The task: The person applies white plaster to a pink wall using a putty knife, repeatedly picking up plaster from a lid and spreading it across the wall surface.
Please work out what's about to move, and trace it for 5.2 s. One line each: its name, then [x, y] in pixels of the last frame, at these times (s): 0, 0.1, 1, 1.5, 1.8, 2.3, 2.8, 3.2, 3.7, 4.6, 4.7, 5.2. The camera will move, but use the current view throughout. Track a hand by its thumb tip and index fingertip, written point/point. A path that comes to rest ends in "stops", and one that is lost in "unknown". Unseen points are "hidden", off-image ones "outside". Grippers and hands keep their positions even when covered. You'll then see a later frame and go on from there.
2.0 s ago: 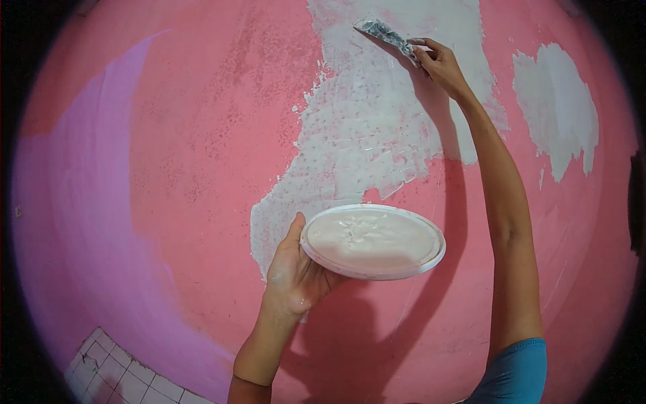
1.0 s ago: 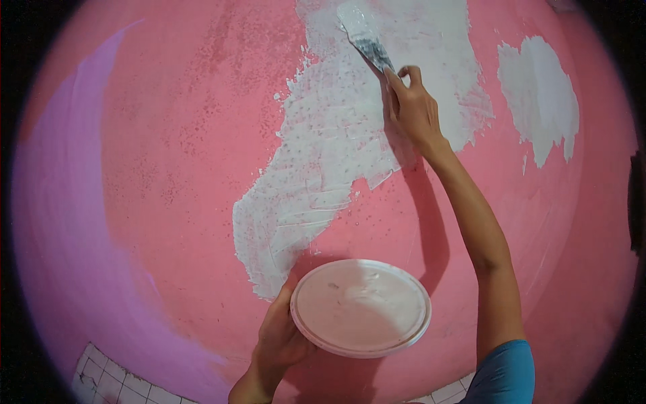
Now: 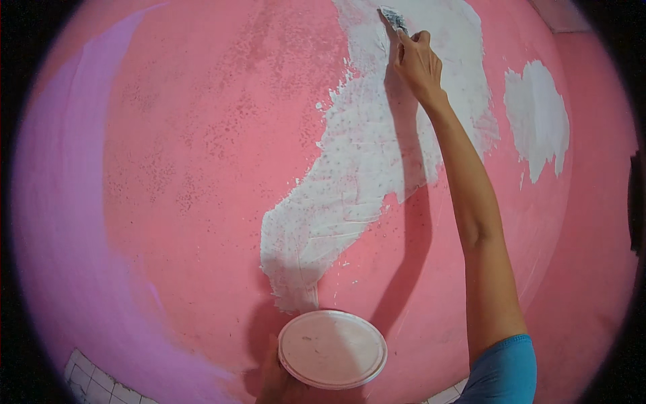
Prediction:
metal putty knife: [399, 25] [395, 29] [384, 94] [394, 82] [418, 38] [405, 78] [379, 92] [400, 29] [399, 52] [408, 37] [407, 38] [402, 81]
round white plaster lid: [332, 348] [330, 352] [315, 357] [315, 357] [318, 353] [322, 356] [322, 358] [321, 360] [320, 362] [327, 355] stops
left hand: [270, 336]/[306, 328] [270, 340]/[305, 333] [263, 346]/[297, 341] [268, 344]/[299, 339] [270, 342]/[303, 338] [271, 343]/[305, 338] unknown
right hand: [402, 44]/[399, 30] [396, 54]/[394, 39] [393, 133]/[390, 105] [398, 112]/[397, 91] [423, 62]/[422, 44] [412, 109]/[408, 86] [386, 126]/[380, 103] [396, 49]/[395, 30] [401, 76]/[402, 57] [411, 64]/[408, 44] [411, 58]/[409, 40] [410, 115]/[406, 92]

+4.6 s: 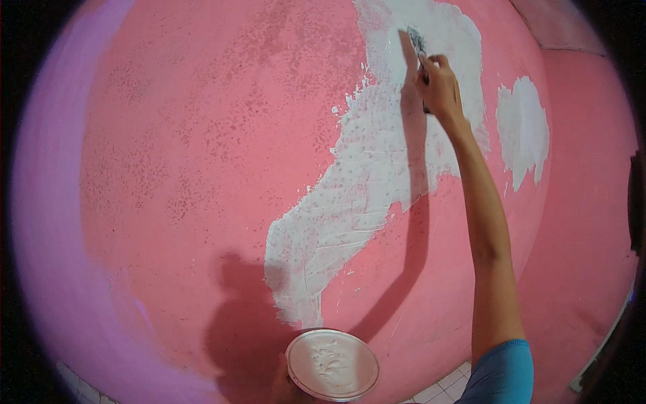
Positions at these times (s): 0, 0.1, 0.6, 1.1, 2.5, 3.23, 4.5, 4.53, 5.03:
metal putty knife: [420, 48] [417, 49] [413, 92] [402, 145] [414, 150] [422, 156] [399, 111] [396, 129] [404, 51]
round white plaster lid: [332, 364] [333, 365] [332, 367] [337, 370] [341, 357] [350, 357] [338, 367] [337, 368] [342, 365]
left hand: [285, 356]/[316, 348] [285, 356]/[316, 349] [284, 358]/[311, 350] [288, 362]/[316, 354] [292, 349]/[314, 342] [316, 358]/[318, 345] [291, 360]/[315, 351] stops
right hand: [419, 74]/[419, 55] [419, 69]/[418, 51] [417, 125]/[416, 103] [406, 178]/[404, 151] [418, 187]/[417, 161] [423, 180]/[426, 156] [401, 144]/[400, 118] [402, 157]/[401, 131] [399, 79]/[400, 60]

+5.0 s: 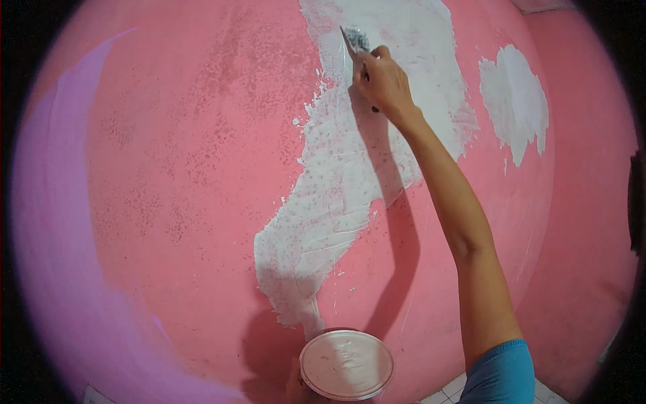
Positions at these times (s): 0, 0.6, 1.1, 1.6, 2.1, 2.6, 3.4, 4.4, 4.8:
metal putty knife: [360, 46] [375, 78] [393, 98] [370, 103] [351, 163] [340, 125] [361, 189] [366, 196] [394, 138]
round white plaster lid: [346, 365] [348, 368] [342, 371] [339, 372] [335, 372] [332, 373] hidden hidden [373, 366]
right hand: [360, 75]/[359, 56] [375, 113]/[373, 88] [389, 136]/[389, 113] [370, 140]/[372, 115] [360, 190]/[357, 164] [349, 155]/[346, 132] [373, 215]/[370, 189] [379, 219]/[375, 199] [403, 165]/[398, 146]

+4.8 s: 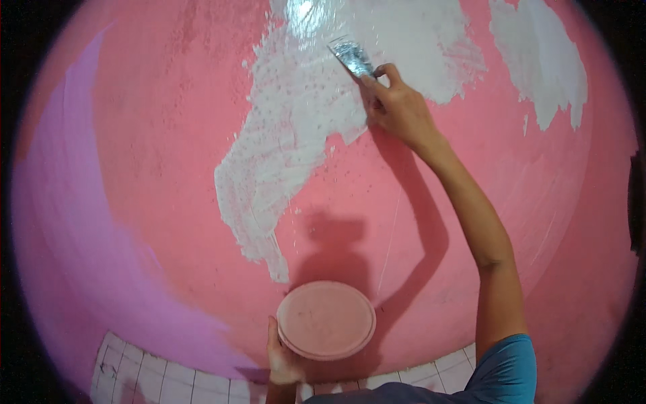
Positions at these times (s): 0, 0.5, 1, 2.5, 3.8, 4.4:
metal putty knife: [361, 69] [355, 242] [369, 277] [351, 294] [370, 157] [363, 140]
round white plaster lid: [326, 320] [307, 310] [308, 325] [324, 324] [308, 213] hidden
left hand: [266, 318]/[297, 305] [245, 309]/[281, 293] [245, 319]/[283, 306] [260, 319]/[293, 307] [222, 204]/[280, 187] unknown
right hand: [375, 99]/[366, 77] [395, 241]/[375, 227] [401, 260]/[383, 259] [383, 295]/[364, 279] [412, 166]/[408, 148] [405, 149]/[403, 126]

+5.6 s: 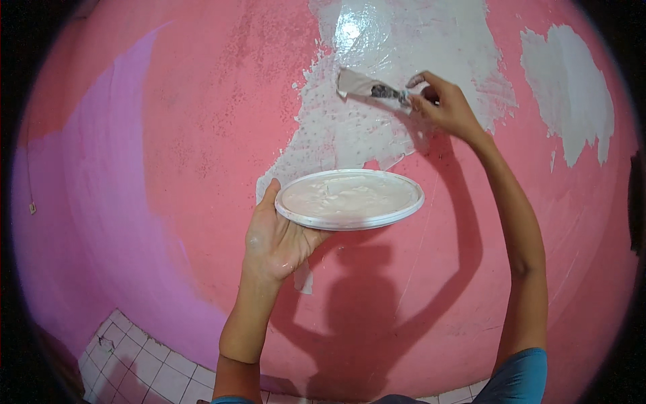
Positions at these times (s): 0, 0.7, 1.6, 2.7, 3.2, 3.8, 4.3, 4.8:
metal putty knife: [386, 92] [380, 93] [417, 109] [437, 124] [413, 158] [384, 196] [364, 190] [375, 128]
round white plaster lid: [349, 199] [347, 209] [348, 226] [344, 251] [315, 372] [282, 359] [298, 351] [315, 342]
left hand: [276, 181]/[330, 175] [277, 190]/[328, 186] [280, 206]/[328, 201] [278, 228]/[322, 222] [258, 364]/[282, 358] [228, 356]/[252, 347] unknown
right hand: [416, 98]/[417, 90] [406, 93]/[403, 91] [435, 120]/[433, 107] [451, 137]/[449, 123] unknown

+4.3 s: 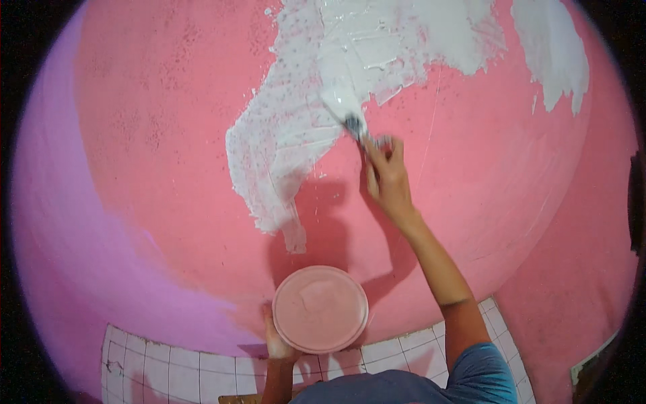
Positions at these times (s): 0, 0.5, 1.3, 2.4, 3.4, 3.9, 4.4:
metal putty knife: [354, 125] [368, 54] [392, 61] [387, 60] [368, 79] [357, 23] [356, 102]
round white plaster lid: [310, 319] [325, 305] [334, 304] hidden hidden [339, 312] [330, 314]
right hand: [374, 163]/[367, 140] [387, 103]/[381, 74] [404, 104]/[403, 76] [408, 109]/[402, 76] [384, 121]/[377, 90] [380, 72]/[368, 37] [383, 150]/[370, 117]

